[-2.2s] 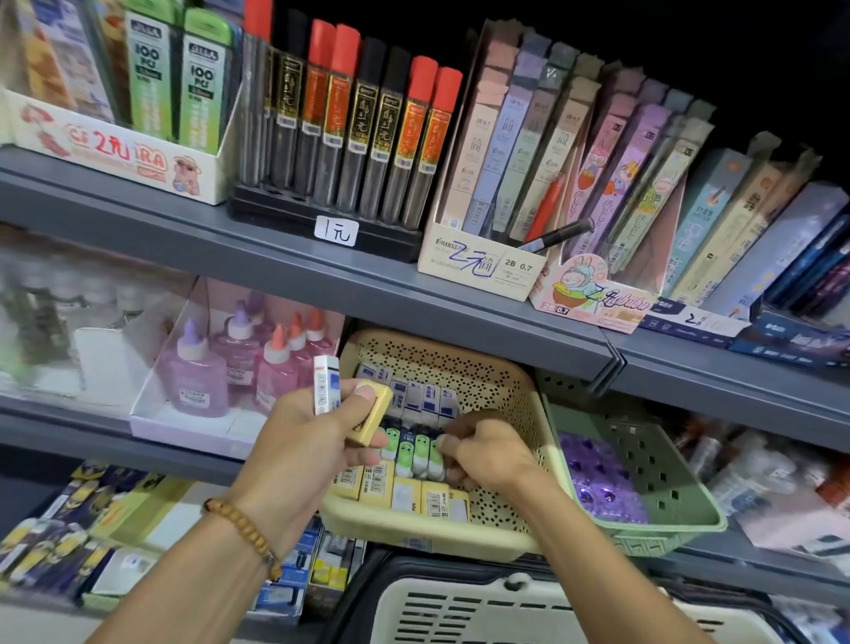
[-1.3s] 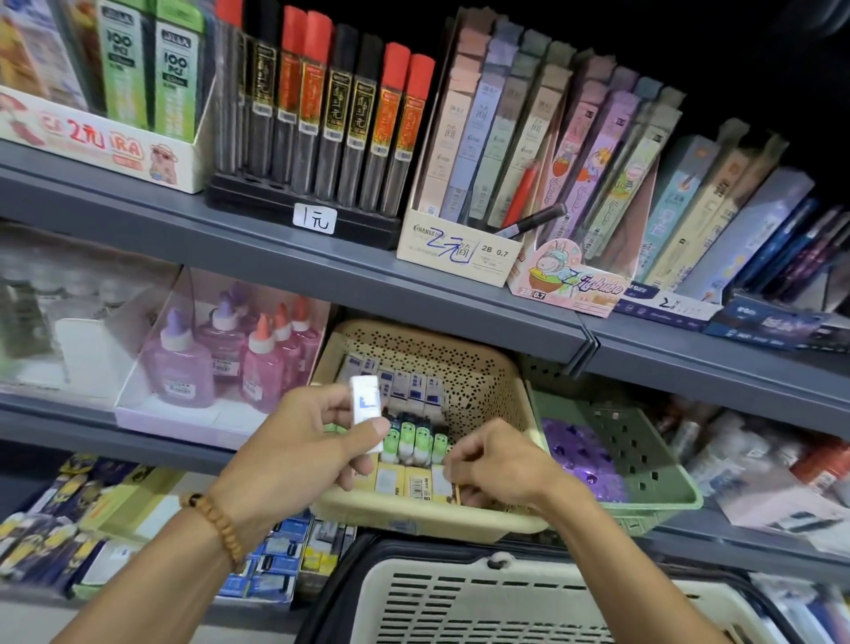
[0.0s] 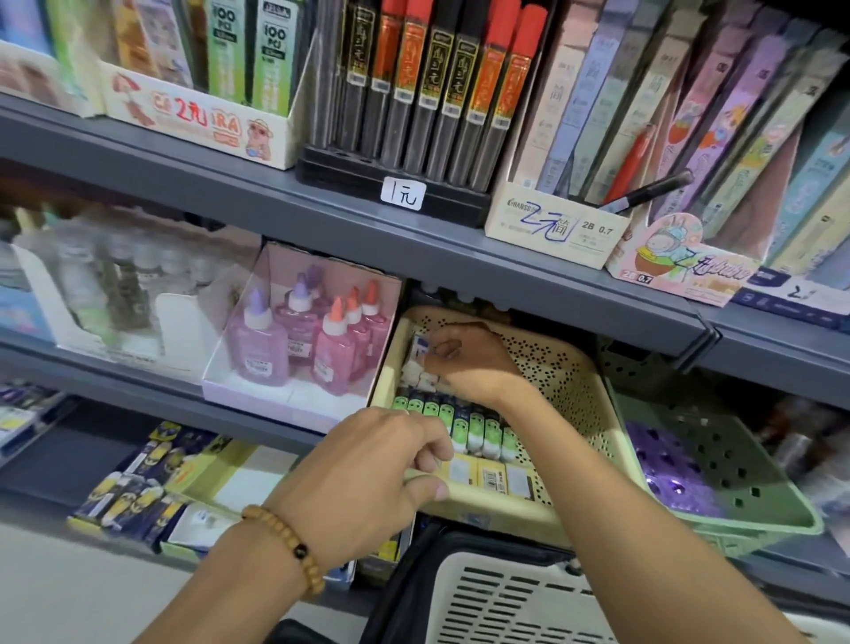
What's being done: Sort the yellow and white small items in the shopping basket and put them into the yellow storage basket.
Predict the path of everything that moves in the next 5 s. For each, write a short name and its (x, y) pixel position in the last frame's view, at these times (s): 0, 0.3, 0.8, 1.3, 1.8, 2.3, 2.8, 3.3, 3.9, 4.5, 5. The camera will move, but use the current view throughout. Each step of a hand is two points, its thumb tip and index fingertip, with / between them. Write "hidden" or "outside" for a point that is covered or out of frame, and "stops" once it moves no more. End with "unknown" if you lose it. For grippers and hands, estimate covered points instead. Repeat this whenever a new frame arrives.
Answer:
yellow eraser: hidden hidden outside outside outside outside outside outside (584, 490) (471, 460) (468, 461)
yellow eraser: hidden hidden outside outside hidden hidden hidden outside (621, 599) (527, 484) (526, 482)
white eraser with blue label: hidden hidden outside outside outside outside outside outside (620, 509) (496, 473) (496, 475)
white eraser with blue label: hidden hidden outside outside outside outside outside outside (433, 487) (369, 398) (371, 390)
white eraser with blue label: hidden hidden outside outside outside outside outside outside (524, 506) (429, 390) (430, 381)
white eraser with blue label: hidden hidden hidden hidden hidden outside outside outside (463, 572) (409, 471) (412, 465)
left hand: (456, 478)/(456, 456) (510, 509)/(514, 492) outside outside outside outside outside outside (517, 503)/(490, 488) (452, 414)/(428, 404) (451, 401)/(428, 394)
right hand: (416, 358)/(421, 344) (523, 397)/(516, 408) outside outside outside outside outside outside/(616, 643) (559, 439)/(572, 450) (468, 446)/(481, 437) (489, 442)/(496, 457)

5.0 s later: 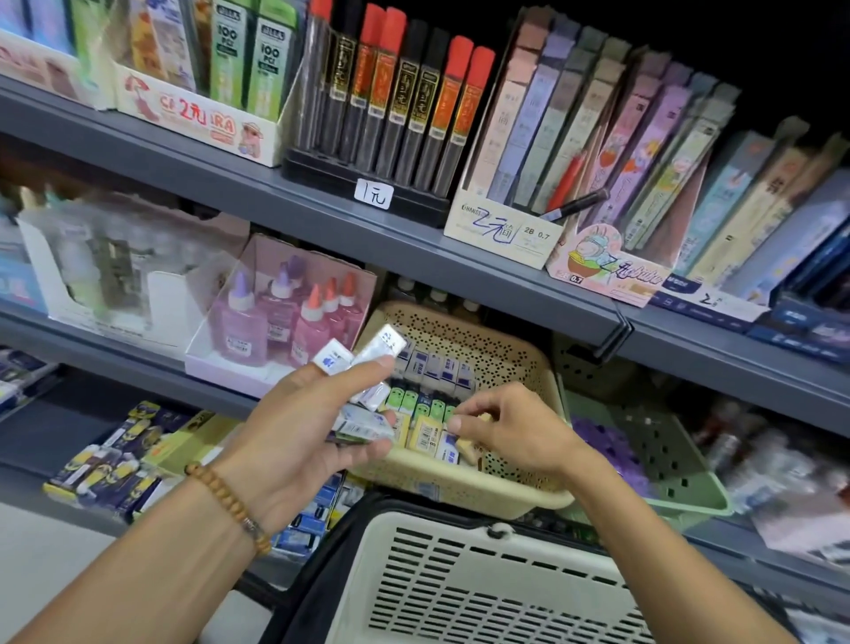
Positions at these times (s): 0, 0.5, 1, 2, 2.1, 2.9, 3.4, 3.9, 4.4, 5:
yellow eraser: (467, 450) (472, 452) (469, 450) (469, 450) (469, 450) (469, 450) (469, 450) (468, 456) (445, 445) (445, 445)
white eraser with blue label: (448, 450) (448, 446) (451, 392) hidden hidden hidden hidden hidden hidden hidden
white eraser with blue label: (333, 359) (336, 356) (327, 345) (430, 364) (447, 368) hidden hidden hidden hidden hidden
white eraser with blue label: (380, 348) (382, 345) (370, 337) (360, 368) (361, 366) (414, 369) (461, 377) hidden hidden hidden
white eraser with blue label: (365, 425) (366, 421) (355, 410) (361, 444) (360, 442) (376, 437) (363, 402) (386, 383) (415, 382) (467, 371)
green and navy sleeved eraser: hidden hidden hidden hidden hidden hidden (329, 366) (363, 360) (373, 359) (377, 355)
left hand: (399, 368)/(387, 369) (398, 366)/(383, 368) (386, 355)/(371, 360) (396, 403)/(396, 398) (391, 393)/(392, 395) (402, 394)/(412, 391) (382, 374)/(385, 377) (397, 385)/(413, 362) (416, 378)/(415, 363) (401, 332)/(402, 364)
right hand: (443, 420)/(449, 435) (469, 446)/(461, 426) (460, 379)/(459, 372) (445, 351)/(440, 346) (462, 357)/(459, 354) (408, 351)/(407, 349) (453, 351)/(448, 351) (458, 439)/(470, 435) (439, 366)/(430, 379) (478, 356)/(483, 357)

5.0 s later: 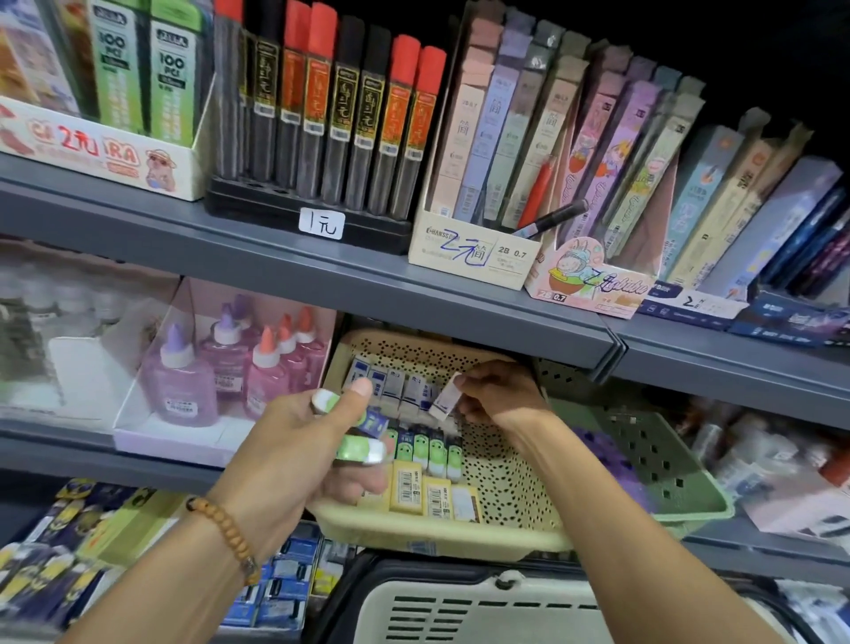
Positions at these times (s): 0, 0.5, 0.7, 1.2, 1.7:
green and navy sleeved eraser: (348, 412) (364, 405) (373, 404) (458, 455) (449, 464)
green and navy sleeved eraser: (356, 450) (372, 434) (378, 431) (357, 396) (370, 422)
left hand: (372, 379)/(377, 410) (374, 402)/(383, 412) (388, 422)/(390, 409) (344, 395)/(343, 377) (366, 398)/(357, 399)
right hand: (457, 380)/(462, 380) (408, 382)/(405, 387) (400, 402)/(399, 395) (469, 431)/(457, 431) (370, 413)/(360, 381)

